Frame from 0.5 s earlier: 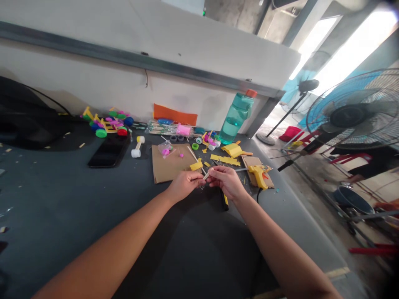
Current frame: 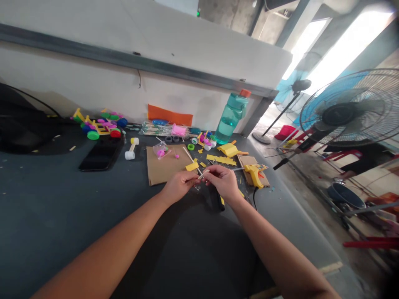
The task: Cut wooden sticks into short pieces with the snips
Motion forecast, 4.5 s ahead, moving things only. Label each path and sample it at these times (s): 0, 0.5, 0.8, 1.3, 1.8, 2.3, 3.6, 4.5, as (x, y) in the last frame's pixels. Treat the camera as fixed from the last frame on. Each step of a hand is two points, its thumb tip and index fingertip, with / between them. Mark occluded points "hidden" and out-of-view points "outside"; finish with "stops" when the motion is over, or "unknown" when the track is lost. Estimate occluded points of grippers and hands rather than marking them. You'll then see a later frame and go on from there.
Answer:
yellow and black snips: (221, 193) (221, 193) (221, 193) (221, 193) (219, 178) (226, 174) (214, 188) (210, 183)
short wooden stick: (202, 176) (202, 176) (202, 180) (194, 170) (194, 169) (191, 165) (209, 180) (201, 192)
left hand: (200, 180)/(199, 185) (201, 177)/(206, 179) (202, 185)/(203, 188) (198, 174)/(197, 178) (196, 172)/(195, 177) (193, 168)/(194, 172) (210, 183)/(210, 185) (201, 199)/(201, 201)
right hand: (205, 173)/(204, 173) (204, 175)/(202, 175) (201, 180)/(201, 181) (237, 154)/(234, 146) (212, 195)/(227, 176) (227, 190)/(232, 170) (211, 188)/(210, 177) (203, 194)/(200, 194)

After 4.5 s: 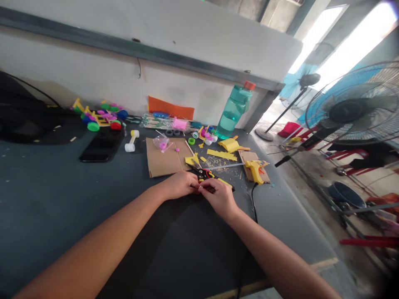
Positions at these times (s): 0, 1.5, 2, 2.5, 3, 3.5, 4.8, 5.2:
short wooden stick: (200, 186) (207, 177) (209, 177) (214, 179) (215, 181) (216, 181) (191, 158) (188, 157)
left hand: (200, 192)/(200, 195) (209, 181)/(209, 186) (212, 181)/(210, 190) (214, 183)/(218, 184) (213, 185)/(215, 188) (213, 186)/(214, 189) (189, 162)/(191, 162) (186, 160)/(188, 163)
right hand: (202, 188)/(199, 188) (209, 176)/(211, 178) (209, 178)/(210, 177) (218, 172)/(217, 175) (218, 177)/(219, 177) (219, 178)/(218, 177) (216, 192)/(222, 174) (217, 192)/(219, 174)

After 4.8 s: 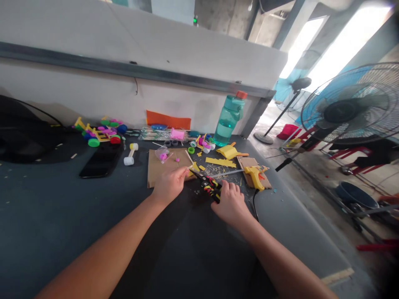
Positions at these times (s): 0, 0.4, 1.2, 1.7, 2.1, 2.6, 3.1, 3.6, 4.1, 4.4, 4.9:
left hand: (187, 172)/(189, 172) (185, 170)/(187, 173) (182, 171)/(187, 170) (183, 172)/(187, 171) (183, 171)/(187, 171) (184, 173)/(188, 172) (185, 172)/(187, 175) (186, 174)/(187, 180) (185, 175)/(187, 181) (185, 174)/(188, 178) (187, 173)/(189, 177)
right hand: (216, 201)/(222, 183) (217, 202)/(218, 183) (216, 205)/(214, 186) (215, 207)/(216, 194) (213, 203)/(214, 191) (215, 208)/(216, 197) (215, 205)/(216, 193) (217, 205)/(216, 192) (216, 208)/(217, 197) (214, 209)/(215, 200) (215, 201)/(219, 191)

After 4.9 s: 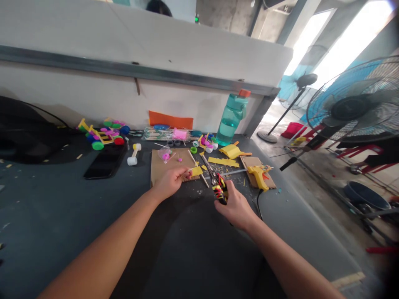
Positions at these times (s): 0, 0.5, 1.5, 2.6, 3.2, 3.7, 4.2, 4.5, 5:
yellow and black snips: (218, 185) (211, 191) (210, 192) (210, 192) (210, 190) (209, 193) stops
right hand: (218, 201)/(222, 191) (215, 208)/(217, 194) (213, 207)/(217, 195) (215, 209)/(217, 199) (214, 209)/(217, 196) (213, 212)/(216, 200) (211, 209)/(217, 199) (211, 210)/(217, 199) (214, 213)/(218, 201)

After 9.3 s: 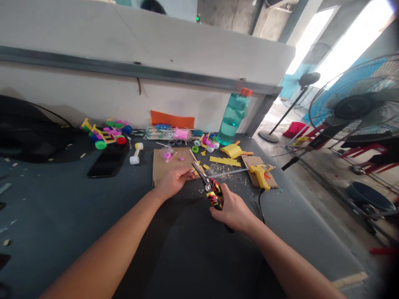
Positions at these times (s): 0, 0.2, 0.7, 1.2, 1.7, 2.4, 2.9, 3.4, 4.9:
yellow and black snips: (213, 190) (212, 192) (210, 192) (211, 192) (210, 192) (209, 192) (208, 191) (209, 192) (221, 184)
left hand: (193, 175)/(195, 177) (194, 174)/(194, 179) (192, 174)/(195, 175) (192, 175)/(193, 177) (191, 174)/(192, 177) (190, 174)/(193, 178) (191, 175)/(193, 180) (192, 176)/(195, 179) (192, 170)/(192, 164)
right hand: (214, 209)/(218, 197) (213, 209)/(217, 196) (212, 209)/(217, 196) (213, 211)/(217, 198) (214, 210)/(219, 199) (211, 208)/(218, 198) (210, 210)/(216, 200) (210, 208)/(217, 197) (219, 199)/(224, 182)

